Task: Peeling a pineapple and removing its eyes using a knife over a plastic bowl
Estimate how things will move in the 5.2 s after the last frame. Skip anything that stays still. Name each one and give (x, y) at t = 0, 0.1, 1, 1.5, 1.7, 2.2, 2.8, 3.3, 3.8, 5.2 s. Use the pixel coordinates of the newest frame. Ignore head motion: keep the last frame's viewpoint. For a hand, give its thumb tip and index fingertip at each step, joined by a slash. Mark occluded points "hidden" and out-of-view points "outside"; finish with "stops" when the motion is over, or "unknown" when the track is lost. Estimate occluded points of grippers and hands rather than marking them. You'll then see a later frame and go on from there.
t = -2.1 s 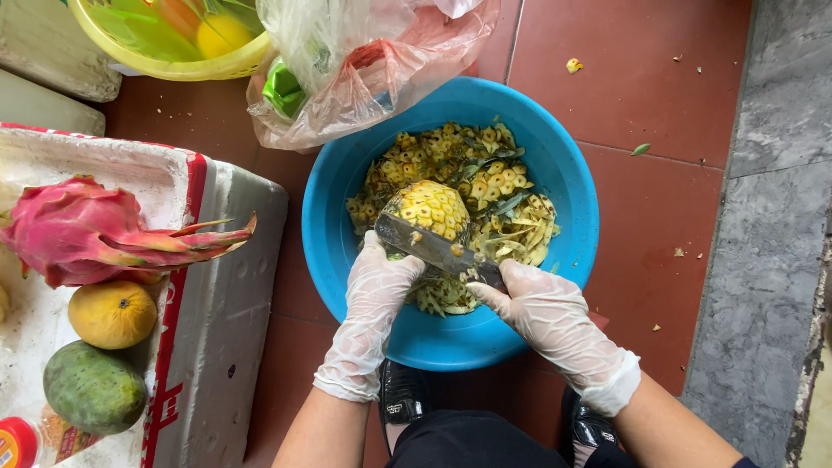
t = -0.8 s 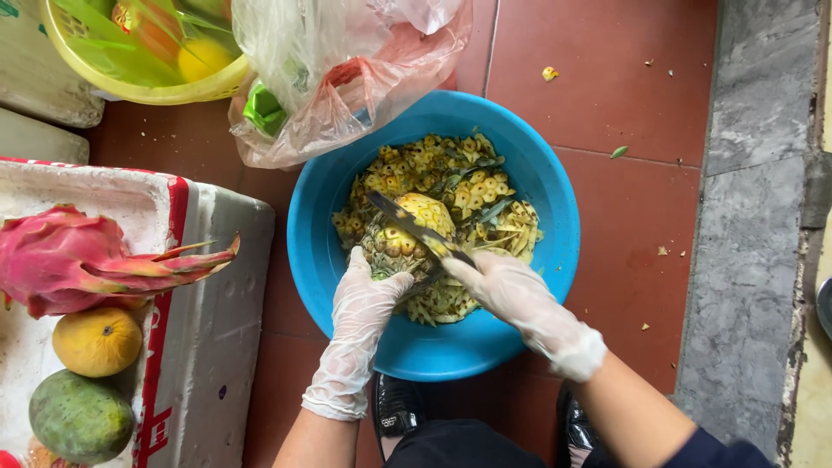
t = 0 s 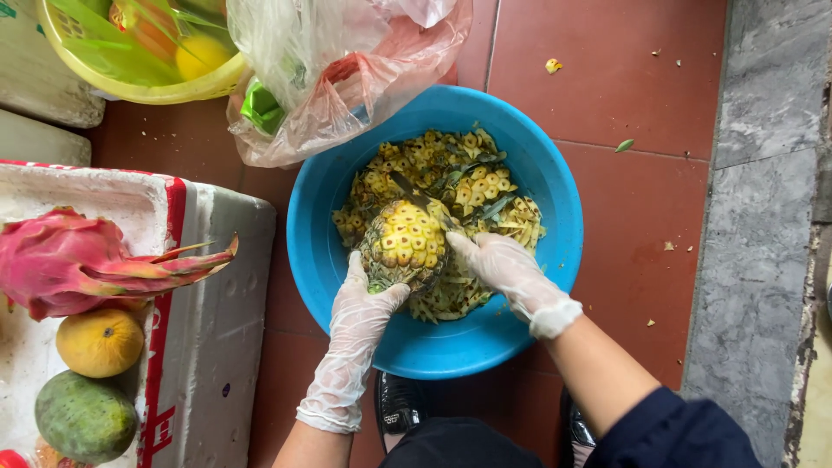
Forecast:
large knife: (439, 216) (441, 215) (465, 233) (481, 235) (443, 259) (443, 268) (444, 249) (422, 218) (432, 217) (461, 217)
left hand: (413, 284)/(360, 247) (411, 287)/(360, 249) (397, 298)/(354, 256) (417, 286)/(354, 239) (418, 282)/(357, 233) (418, 268)/(366, 231) (406, 275)/(357, 229) (413, 283)/(355, 233) (413, 291)/(358, 234) (396, 312)/(349, 257)
right hand: (449, 235)/(474, 266) (448, 228)/(470, 265) (458, 219)/(460, 268) (486, 255)/(485, 294) (465, 289)/(480, 296) (465, 295)/(499, 299) (460, 277)/(488, 292) (438, 235)/(463, 262) (438, 224)/(464, 259) (465, 216)/(468, 266)

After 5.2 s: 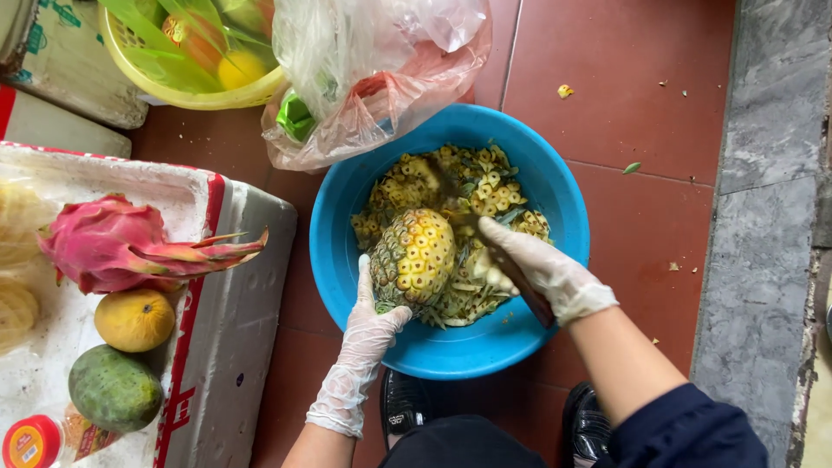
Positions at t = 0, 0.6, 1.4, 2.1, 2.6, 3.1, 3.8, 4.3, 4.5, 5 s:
pineapple: (412, 259) (413, 259) (416, 260) (404, 261) (396, 260) (418, 241) (423, 238) (420, 237) (420, 243) (417, 245)
large knife: (473, 225) (500, 241) (588, 288) (575, 223) (534, 229) (451, 272) (432, 239) (445, 265) (431, 226) (441, 250)
left hand: (408, 310)/(366, 257) (415, 311)/(369, 256) (413, 312)/(365, 252) (402, 313)/(363, 268) (390, 315)/(337, 255) (420, 281)/(368, 243) (426, 287)/(371, 240) (416, 285)/(364, 238) (421, 293)/(367, 242) (415, 294)/(367, 239)
right hand: (477, 225)/(478, 272) (513, 279)/(537, 279) (617, 304)/(627, 333) (600, 265)/(605, 263) (549, 242)/(555, 256) (473, 306)/(493, 308) (442, 255)/(470, 282) (462, 290)/(491, 304) (439, 244)/(465, 274) (452, 257)/(475, 289)

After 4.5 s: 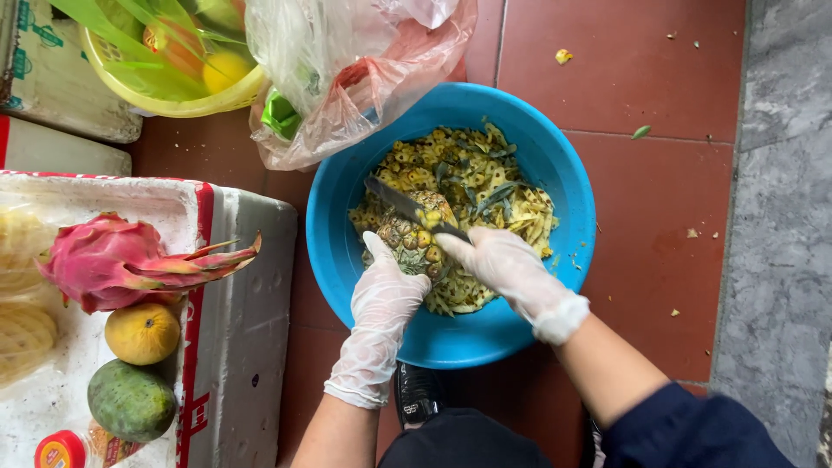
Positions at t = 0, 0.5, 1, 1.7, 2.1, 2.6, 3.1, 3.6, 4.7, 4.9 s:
pineapple: (417, 235) (414, 237) (407, 237) (407, 240) (408, 247) (403, 253) (416, 237) (422, 236) (414, 246) (413, 251)
large knife: (426, 217) (439, 240) (448, 258) (440, 228) (445, 224) (445, 215) (446, 273) (422, 235) (432, 222) (433, 221)
left hand: (421, 286)/(364, 238) (416, 288)/(364, 235) (397, 287)/(355, 237) (398, 290)/(357, 236) (396, 297)/(355, 241) (387, 308)/(352, 248) (423, 280)/(387, 252) (422, 286)/(369, 237) (408, 293)/(364, 237) (407, 295)/(364, 239)
right hand: (435, 235)/(466, 263) (450, 247)/(478, 277) (467, 281)/(488, 297) (452, 245)/(478, 284) (456, 238)/(477, 283) (452, 219)/(463, 265) (474, 301)/(502, 304) (442, 258)/(477, 269) (451, 240)/(482, 277) (452, 238)/(479, 275)

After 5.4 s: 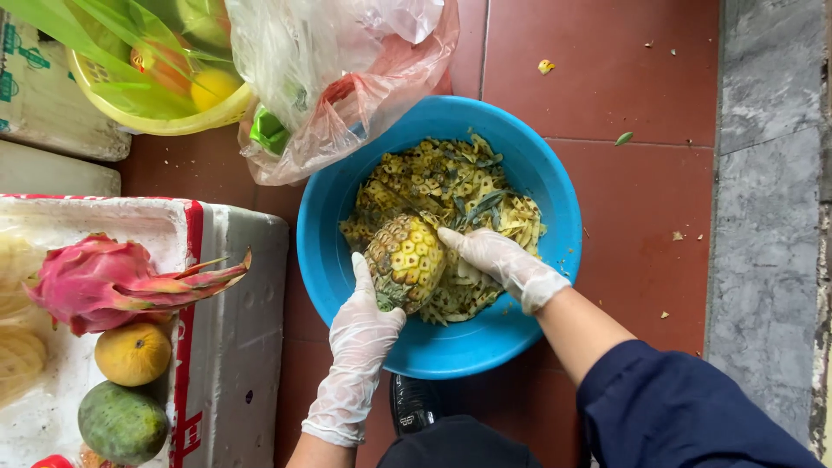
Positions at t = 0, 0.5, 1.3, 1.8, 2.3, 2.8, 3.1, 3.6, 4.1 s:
large knife: (426, 221) (428, 219) (429, 285) (418, 256) (431, 249) (441, 269) (430, 222) (438, 266) (447, 263)
left hand: (397, 314)/(354, 257) (389, 314)/(351, 258) (411, 296)/(376, 274) (430, 299)/(370, 274) (427, 304)/(358, 268) (413, 298)/(356, 268) (416, 308)/(356, 268) (412, 296)/(356, 264) (412, 299)/(356, 267)
right hand: (436, 235)/(462, 278) (435, 229)/(455, 273) (458, 308)/(487, 304) (437, 277)/(475, 283) (449, 268)/(486, 280) (466, 290)/(496, 296) (445, 240)/(483, 264) (455, 285)/(490, 291) (461, 282)/(497, 301)

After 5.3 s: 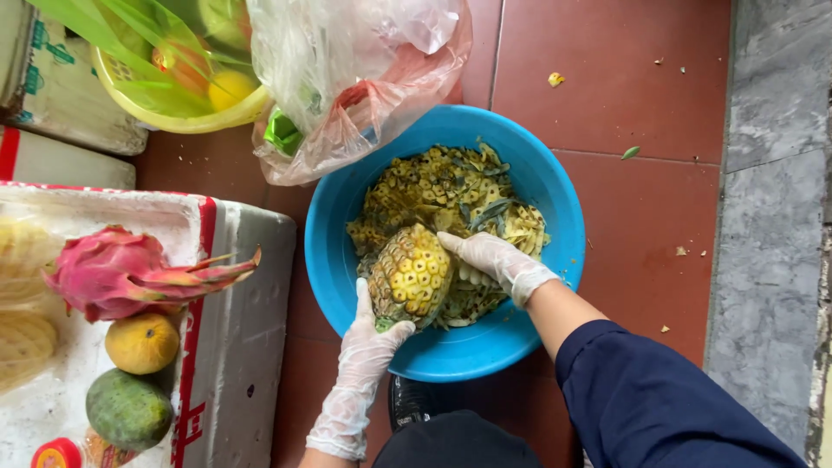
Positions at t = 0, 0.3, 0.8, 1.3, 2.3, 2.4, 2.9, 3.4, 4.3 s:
pineapple: (410, 276) (406, 276) (409, 263) (415, 259) (410, 266) (411, 272) (412, 273) (410, 281) (411, 258)
large knife: (435, 231) (435, 228) (433, 265) (439, 283) (417, 241) (431, 251) (427, 236) (428, 229) (423, 258)
left hand: (407, 323)/(355, 275) (403, 325)/(353, 277) (421, 312)/(359, 262) (424, 299)/(402, 288) (420, 309)/(371, 268) (417, 307)/(370, 268) (419, 318)/(371, 275) (410, 334)/(362, 285) (412, 300)/(367, 268)
right hand: (435, 230)/(459, 272) (441, 228)/(460, 273) (463, 291)/(487, 302) (462, 306)/(504, 309) (431, 255)/(464, 276) (446, 262)/(475, 284) (436, 243)/(469, 276) (437, 236)/(465, 277) (438, 278)/(474, 292)

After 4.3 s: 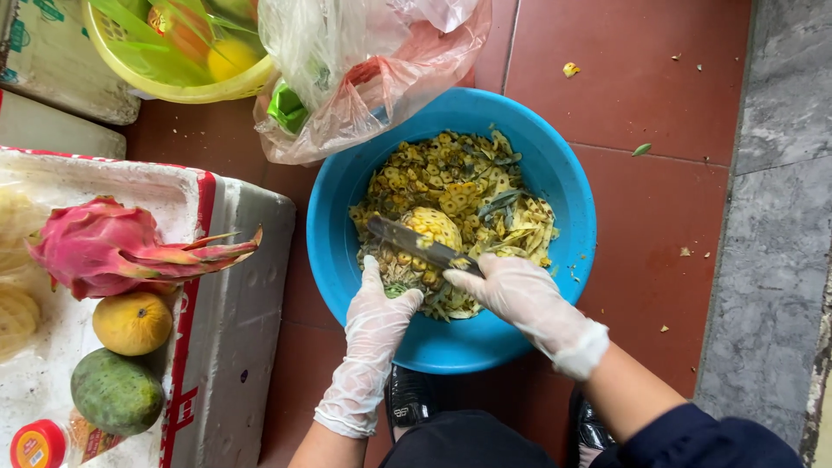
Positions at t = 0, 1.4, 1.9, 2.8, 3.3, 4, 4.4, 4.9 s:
pineapple: (419, 248) (414, 250) (419, 252) (414, 260) (413, 272) (411, 261) (416, 251) (410, 265)
large knife: (432, 250) (435, 282) (415, 243) (452, 253) (438, 237) (471, 231) (441, 281) (436, 233)
left hand: (418, 291)/(372, 257) (427, 292)/(394, 269) (428, 295)/(367, 262) (422, 304)/(361, 263) (414, 321)/(358, 271) (418, 304)/(366, 268) (424, 298)/(374, 272) (425, 301)/(377, 278)
right hand: (448, 271)/(481, 286) (465, 308)/(491, 304) (433, 265)/(468, 276) (469, 271)/(498, 295) (445, 242)/(474, 281) (467, 233)/(479, 283) (470, 312)/(504, 313) (446, 254)/(478, 280)

